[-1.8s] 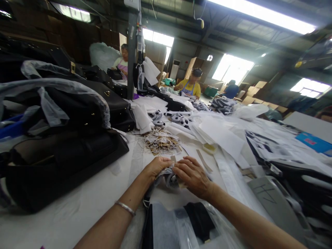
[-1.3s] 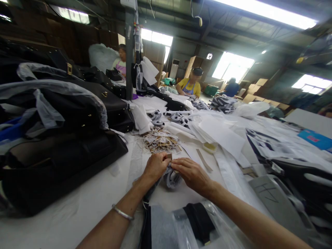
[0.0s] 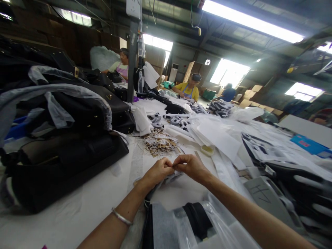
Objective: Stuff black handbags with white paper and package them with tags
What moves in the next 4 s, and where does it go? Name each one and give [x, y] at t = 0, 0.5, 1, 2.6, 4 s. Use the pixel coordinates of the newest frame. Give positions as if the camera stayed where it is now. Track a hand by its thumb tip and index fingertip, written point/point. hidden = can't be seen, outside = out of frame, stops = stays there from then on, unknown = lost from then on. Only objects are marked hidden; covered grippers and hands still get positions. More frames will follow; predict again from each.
right hand: [175, 168]/[173, 167] [176, 173]/[171, 169] [179, 176]/[174, 167] outside [182, 171]/[185, 172]

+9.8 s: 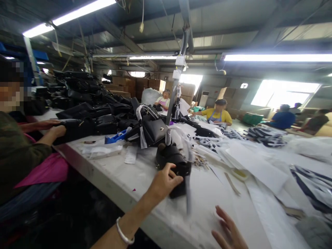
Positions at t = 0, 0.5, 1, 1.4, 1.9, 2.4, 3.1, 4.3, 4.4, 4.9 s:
black handbag with gold clasp: [174, 168] [188, 175] [188, 174] [208, 212] [210, 217] [213, 220] [213, 223] [210, 218] [209, 219] [205, 223]
left hand: [178, 177]/[173, 167] [165, 170]/[164, 163] [155, 163]/[155, 157] [159, 157]/[158, 155] [203, 188]/[203, 182] [201, 205]/[204, 201] [202, 208]/[203, 206] [195, 199]/[196, 201] [195, 199]/[196, 200] [202, 221]/[203, 205]

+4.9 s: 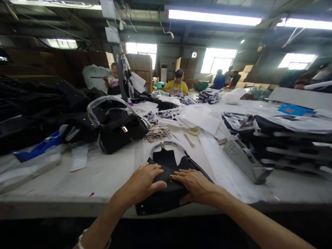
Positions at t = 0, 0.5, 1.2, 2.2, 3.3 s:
black handbag with gold clasp: [169, 183] [168, 176] [165, 177] [170, 174] [170, 174]
left hand: [164, 186]/[165, 171] [155, 184]/[164, 170] [150, 186]/[164, 174] [164, 184]/[166, 179] [173, 192]/[172, 167]
right hand: [181, 206]/[170, 177] [185, 183]/[173, 170] [165, 173]/[165, 172] [166, 176]/[164, 165] [181, 184]/[171, 166]

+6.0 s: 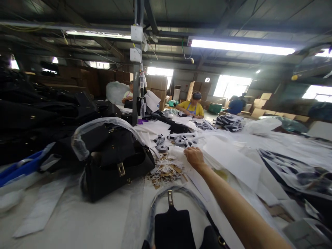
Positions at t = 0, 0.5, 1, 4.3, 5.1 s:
white paper sheet: [205, 147] [219, 116] outside outside outside
right hand: [186, 152]/[185, 154] [227, 121]/[226, 122] outside outside outside

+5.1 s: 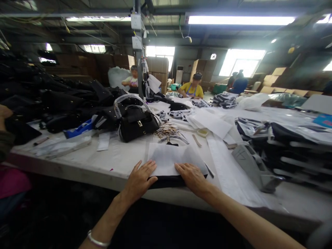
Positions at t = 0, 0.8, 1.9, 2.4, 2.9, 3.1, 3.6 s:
left hand: [157, 177]/[158, 166] [181, 181]/[177, 170] [172, 182]/[180, 172] [170, 180]/[177, 169] [172, 181]/[177, 172] [172, 181]/[176, 175] [177, 180]/[177, 173]
right hand: [182, 172]/[175, 165] [182, 171]/[176, 169] [179, 172]/[178, 174] [178, 170]/[178, 170] [176, 172]/[176, 169] [176, 171]/[177, 171] [176, 171]/[178, 173]

